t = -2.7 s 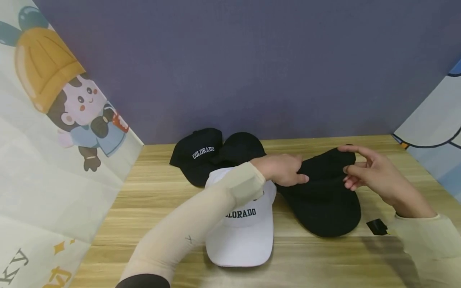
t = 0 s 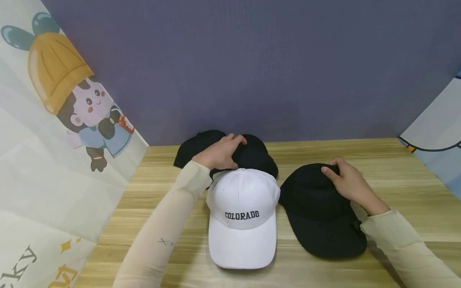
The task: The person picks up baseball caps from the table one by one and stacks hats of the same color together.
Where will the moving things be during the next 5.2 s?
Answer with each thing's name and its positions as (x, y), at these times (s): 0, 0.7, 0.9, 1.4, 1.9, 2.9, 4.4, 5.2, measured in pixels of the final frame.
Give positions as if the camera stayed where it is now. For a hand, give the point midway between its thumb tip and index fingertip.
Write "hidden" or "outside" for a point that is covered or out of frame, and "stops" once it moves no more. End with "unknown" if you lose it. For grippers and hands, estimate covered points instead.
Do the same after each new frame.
black COLORADO baseball cap: (252, 154) (254, 153) (255, 151) (248, 149) (246, 147) (256, 124) (307, 174) (353, 176)
left hand: (244, 155) (246, 145) (246, 140) (238, 128) (242, 124) (251, 110) (306, 123) (350, 138)
right hand: (331, 169) (334, 166) (334, 165) (332, 165) (329, 167) (329, 166) (331, 171) (375, 138)

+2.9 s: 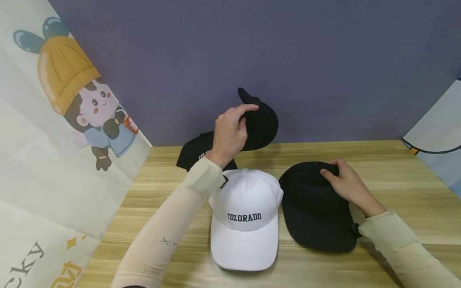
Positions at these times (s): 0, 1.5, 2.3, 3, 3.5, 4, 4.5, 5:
black COLORADO baseball cap: (256, 124) (305, 160) (343, 175) (330, 201) (332, 203) (330, 203) (324, 202) (321, 201)
left hand: (252, 111) (304, 123) (347, 138) (349, 158) (345, 155) (325, 159) (317, 162) (316, 173)
right hand: (330, 167) (332, 172) (374, 139) (363, 167) (365, 173) (357, 170) (347, 168) (342, 168)

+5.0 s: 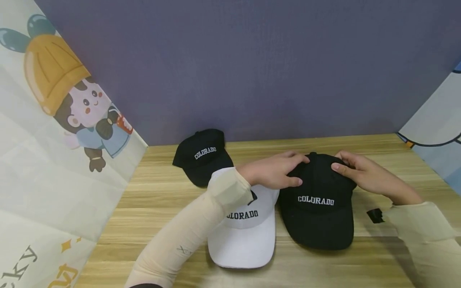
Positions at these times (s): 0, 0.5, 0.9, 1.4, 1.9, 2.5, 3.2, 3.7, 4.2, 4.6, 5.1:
left hand: (311, 172) (319, 188) (322, 199) (321, 202) (318, 197) (265, 139) (198, 137) (193, 139) (186, 143) (185, 139) (188, 136)
right hand: (338, 167) (336, 167) (337, 167) (333, 163) (326, 173) (326, 172) (325, 171) (325, 171) (327, 170) (331, 171) (331, 172)

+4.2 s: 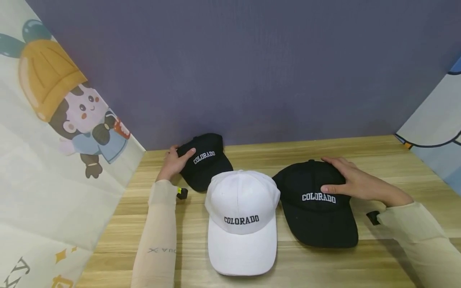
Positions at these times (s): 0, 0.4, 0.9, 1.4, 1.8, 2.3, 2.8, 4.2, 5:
black COLORADO baseball cap: (204, 161) (203, 161) (204, 158) (203, 159) (203, 151) (212, 136) (232, 130) (302, 189) (317, 208)
left hand: (185, 147) (184, 143) (187, 139) (190, 143) (196, 133) (201, 124) (212, 125) (290, 170) (315, 188)

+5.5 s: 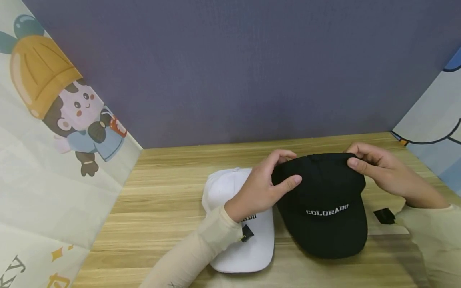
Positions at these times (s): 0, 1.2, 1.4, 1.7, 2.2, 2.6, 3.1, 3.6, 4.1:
left hand: (302, 169) (301, 182) (301, 183) (302, 184) (304, 189) (303, 193) (301, 194) (282, 196) unknown
right hand: (354, 166) (347, 161) (346, 161) (346, 160) (340, 162) (335, 161) (325, 175) (324, 175) unknown

